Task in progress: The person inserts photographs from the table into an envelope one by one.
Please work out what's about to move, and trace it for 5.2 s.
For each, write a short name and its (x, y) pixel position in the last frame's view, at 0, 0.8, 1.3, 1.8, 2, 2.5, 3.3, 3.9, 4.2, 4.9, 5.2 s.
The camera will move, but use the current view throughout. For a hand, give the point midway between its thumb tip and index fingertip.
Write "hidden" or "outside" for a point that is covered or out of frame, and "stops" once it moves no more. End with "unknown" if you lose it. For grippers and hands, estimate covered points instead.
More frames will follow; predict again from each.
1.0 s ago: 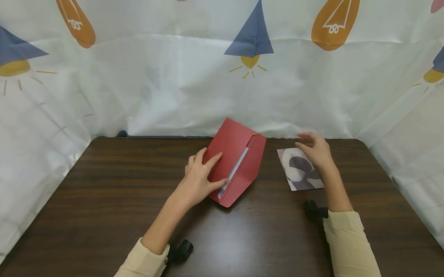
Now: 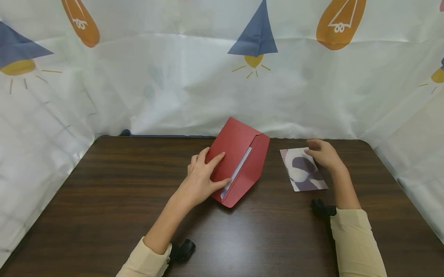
red envelope: (237, 162) (238, 161) (238, 161) (237, 161) (237, 161) (237, 161) (237, 160) (235, 158) (233, 157) (227, 155) (227, 155)
panda photograph: (303, 169) (303, 170) (302, 172) (302, 172) (302, 173) (301, 172) (296, 170) (291, 166) (290, 166) (286, 164) (284, 164)

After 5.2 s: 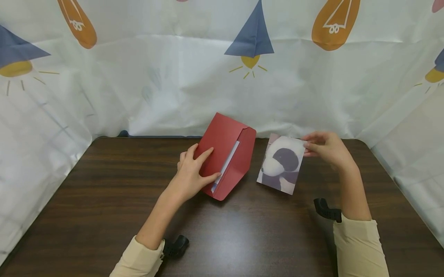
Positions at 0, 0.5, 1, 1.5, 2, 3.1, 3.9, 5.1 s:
red envelope: (224, 155) (224, 156) (225, 157) (226, 158) hidden (232, 159) stops
panda photograph: (281, 164) (279, 164) (277, 164) (272, 166) (265, 170) (259, 174) (252, 174) (246, 172)
right hand: (298, 143) (296, 143) (295, 142) (289, 144) (281, 146) (273, 150) (267, 152) (262, 152)

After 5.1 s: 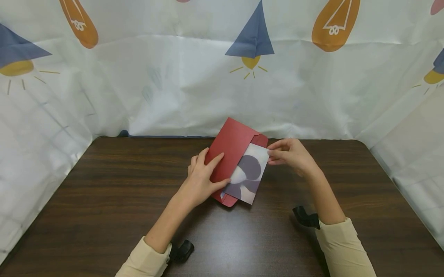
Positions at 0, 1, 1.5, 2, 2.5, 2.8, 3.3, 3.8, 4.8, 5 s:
red envelope: (234, 158) (235, 159) (236, 160) (236, 160) (237, 161) (238, 161) (240, 162) (241, 163) (243, 169) (244, 173)
right hand: (262, 152) (259, 154) (257, 153) (255, 153) (252, 154) (251, 153) (249, 153) (249, 152) (259, 147) (260, 147)

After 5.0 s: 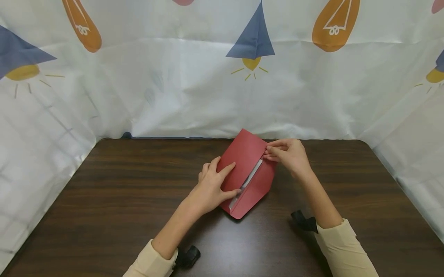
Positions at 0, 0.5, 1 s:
red envelope: (246, 173) (251, 185) (250, 195)
left hand: (230, 179) (234, 189) (235, 198)

